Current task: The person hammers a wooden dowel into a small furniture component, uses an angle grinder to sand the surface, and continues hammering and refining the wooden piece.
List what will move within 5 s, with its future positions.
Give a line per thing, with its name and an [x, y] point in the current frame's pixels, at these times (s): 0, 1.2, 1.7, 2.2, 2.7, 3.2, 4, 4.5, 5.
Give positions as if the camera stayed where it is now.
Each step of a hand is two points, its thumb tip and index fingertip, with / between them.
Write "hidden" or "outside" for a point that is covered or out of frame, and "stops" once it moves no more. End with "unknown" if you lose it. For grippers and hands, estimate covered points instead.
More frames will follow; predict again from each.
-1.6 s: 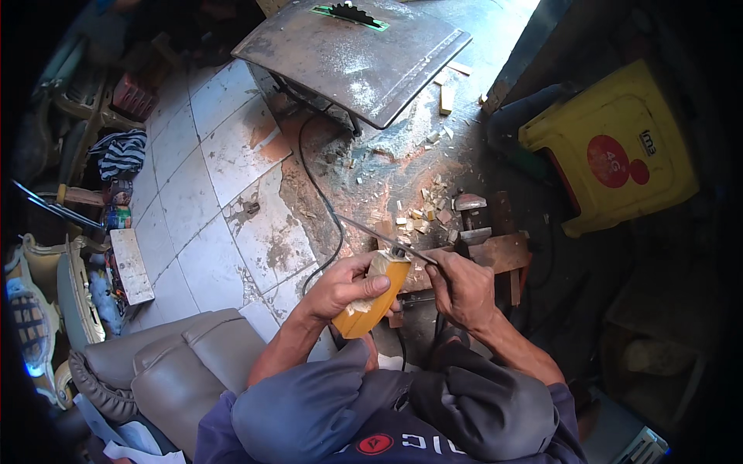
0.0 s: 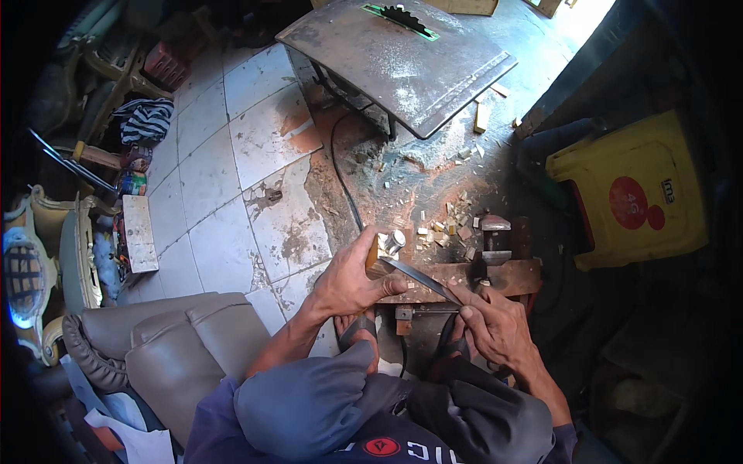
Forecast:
yellow curved wooden handle piece: [378, 252] [382, 257] [392, 245] [377, 221] [419, 99] [429, 95] [411, 276] [398, 285] [398, 285]
long metal file: [425, 281] [435, 290] [439, 277] [561, 305] hidden hidden hidden hidden hidden
green angle grinder: [548, 188] [548, 188] [548, 188] [548, 188] [548, 188] [548, 188] [541, 198] [571, 299] [558, 289]
left hand: [412, 288]/[387, 237] [417, 281]/[378, 247] [421, 261]/[377, 234] [392, 229]/[369, 207] [420, 116]/[419, 81] [425, 111]/[423, 79] [417, 293]/[417, 257] [531, 368]/[532, 313] [496, 372]/[506, 305]
right hand: [464, 311]/[454, 284] [464, 313]/[456, 291] [464, 305]/[459, 280] [556, 311]/[566, 308] [517, 382]/[529, 379] [518, 374]/[522, 370] [539, 224]/[554, 197] [555, 317]/[563, 281] [576, 301]/[551, 269]

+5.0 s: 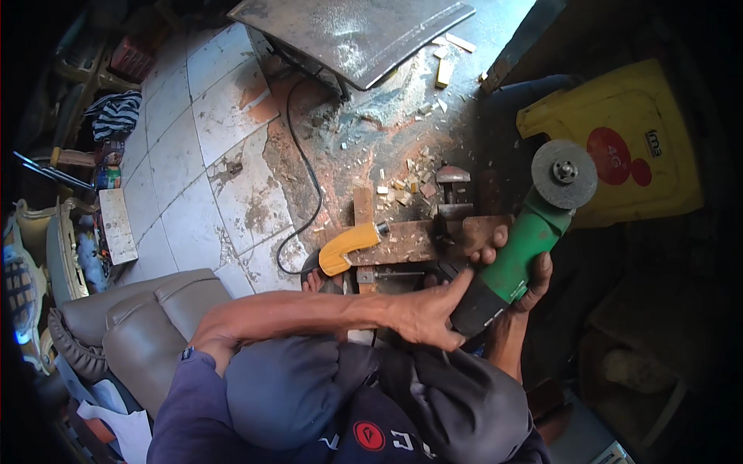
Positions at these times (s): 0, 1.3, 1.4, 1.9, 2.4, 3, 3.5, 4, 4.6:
yellow curved wooden handle piece: [348, 245] [332, 244] [333, 243] [333, 242] [333, 243] [332, 243] [332, 242] [329, 241] [326, 237]
green angle grinder: [525, 244] [387, 246] [386, 247] [386, 252] [384, 249] [382, 248] [382, 250] [385, 245] [379, 247]
left hand: [461, 337]/[472, 263] [343, 260]/[337, 227] [343, 259]/[337, 228] [343, 259]/[338, 228] [341, 259]/[339, 228] [342, 258]/[338, 227] [342, 258]/[338, 226] [340, 255]/[335, 224] [337, 254]/[337, 226]
right hand: [547, 258]/[516, 221] [407, 281]/[413, 221] [406, 282]/[413, 221] [403, 285]/[414, 225] [402, 283]/[416, 220] [399, 285]/[413, 221] [399, 285]/[411, 222] [402, 281]/[414, 219] [399, 282]/[406, 220]

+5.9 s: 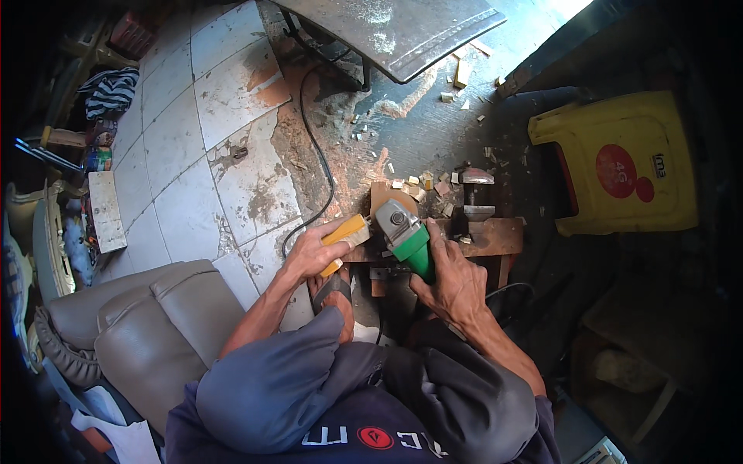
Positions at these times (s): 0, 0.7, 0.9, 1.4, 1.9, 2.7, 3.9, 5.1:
yellow curved wooden handle piece: [345, 235] [338, 240] [335, 238] [340, 233] [335, 236] [328, 239] [333, 230] [331, 230]
left hand: [347, 247]/[348, 220] [345, 237]/[351, 218] [342, 236]/[350, 217] [340, 235]/[347, 216] [339, 222]/[342, 231] [337, 221]/[343, 228] [337, 226]/[338, 220] [331, 215]/[336, 227]

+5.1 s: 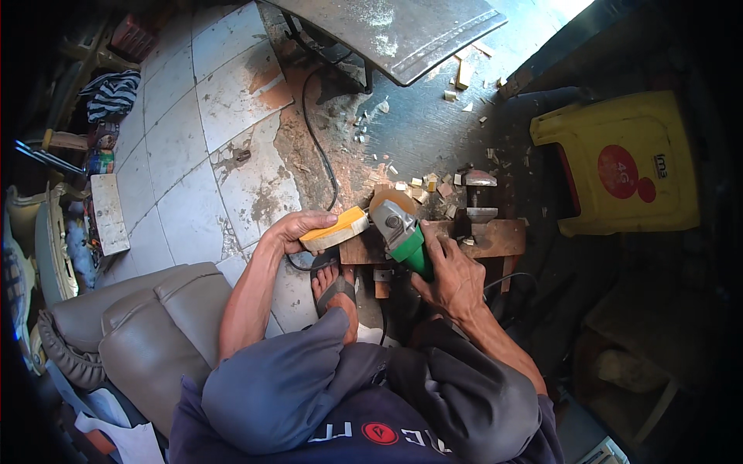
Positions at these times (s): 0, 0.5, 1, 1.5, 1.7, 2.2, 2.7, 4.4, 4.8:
yellow curved wooden handle piece: [336, 231] [332, 236] [335, 239] [337, 236] [338, 235] [339, 236] [337, 236] [351, 230] [356, 230]
green angle grinder: [405, 244] [426, 249] [423, 274] [423, 273] [425, 272] [425, 272] [424, 272] [429, 269] [432, 261]
left hand: [335, 216]/[340, 228] [322, 219]/[342, 222] [328, 223]/[344, 224] [330, 222]/[344, 226] [331, 221]/[345, 227] [332, 221]/[344, 226] [333, 221]/[344, 224] [348, 246]/[347, 220] [347, 246]/[354, 226]
right hand: [418, 276]/[426, 220] [427, 280]/[441, 226] [432, 280]/[421, 253] [431, 277]/[422, 251] [431, 276]/[423, 250] [430, 279]/[421, 254] [431, 278]/[422, 251] [436, 275]/[418, 256] [437, 265]/[419, 252]

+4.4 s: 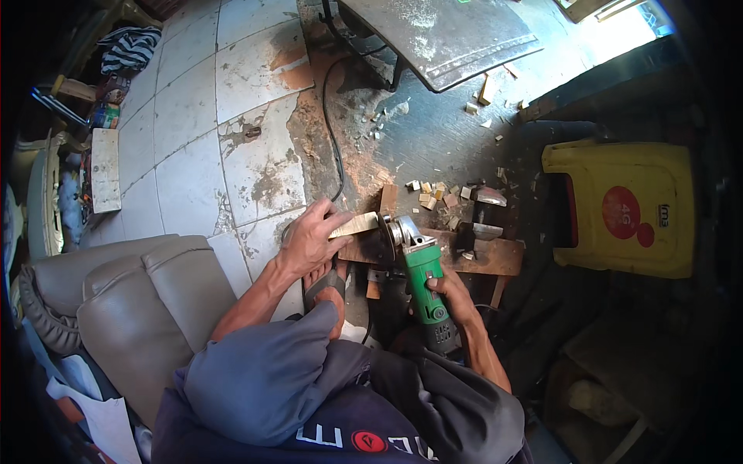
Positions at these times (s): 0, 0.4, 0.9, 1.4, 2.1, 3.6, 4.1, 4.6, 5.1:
yellow curved wooden handle piece: [353, 226] [358, 227] [358, 227] [359, 230] [363, 237] [368, 238] [373, 244] [364, 249] [364, 249]
green angle grinder: [425, 276] [429, 269] [428, 273] [433, 270] [431, 267] [432, 266] [506, 267] [558, 282] [557, 280]
left hand: [347, 242]/[351, 215] [347, 241]/[357, 223] [347, 246]/[363, 225] [357, 254]/[367, 232] [360, 258]/[369, 237] [353, 256]/[374, 240] [377, 257]/[381, 233] [479, 335]/[504, 275] [467, 322]/[508, 275]
right hand: [432, 283]/[415, 262] [435, 274]/[418, 258] [434, 281]/[416, 263] [438, 274]/[420, 259] [437, 270]/[419, 256] [437, 269]/[419, 262] [525, 283]/[488, 250] [570, 292]/[559, 257] [569, 286]/[560, 256]

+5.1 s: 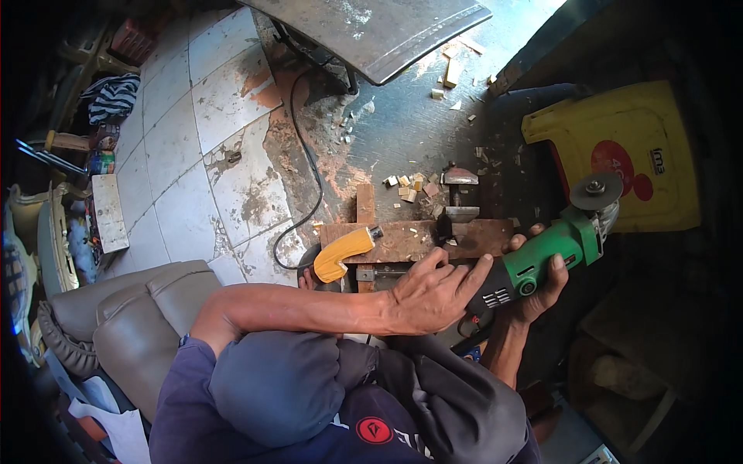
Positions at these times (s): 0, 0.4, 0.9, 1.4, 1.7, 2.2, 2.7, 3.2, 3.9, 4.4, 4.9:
yellow curved wooden handle piece: [342, 249] [342, 249] [342, 249] [342, 249] [342, 249] [342, 249] [342, 249] [349, 229] [373, 214] [385, 205] [387, 189]
green angle grinder: [546, 253] [555, 254] [554, 256] [553, 257] [553, 258] [555, 254] [534, 222] [533, 161] [502, 139] [513, 144] [514, 151]
left hand: [458, 310]/[489, 255] [456, 306]/[488, 262] [449, 302]/[487, 264] [449, 299]/[488, 252] [457, 303]/[496, 261] [486, 324]/[489, 240] [468, 298]/[472, 235] [354, 246]/[348, 211] [382, 236]/[373, 196] [387, 224]/[382, 180] [388, 206]/[388, 174]
right hand: [558, 258]/[546, 226] [553, 254]/[536, 228] [547, 250]/[528, 232] [548, 251]/[524, 229] [550, 250]/[523, 229] [558, 258]/[518, 229] [515, 236]/[513, 207] [519, 175]/[526, 152] [496, 151]/[505, 142] [510, 159]/[524, 150] [501, 285]/[508, 288]

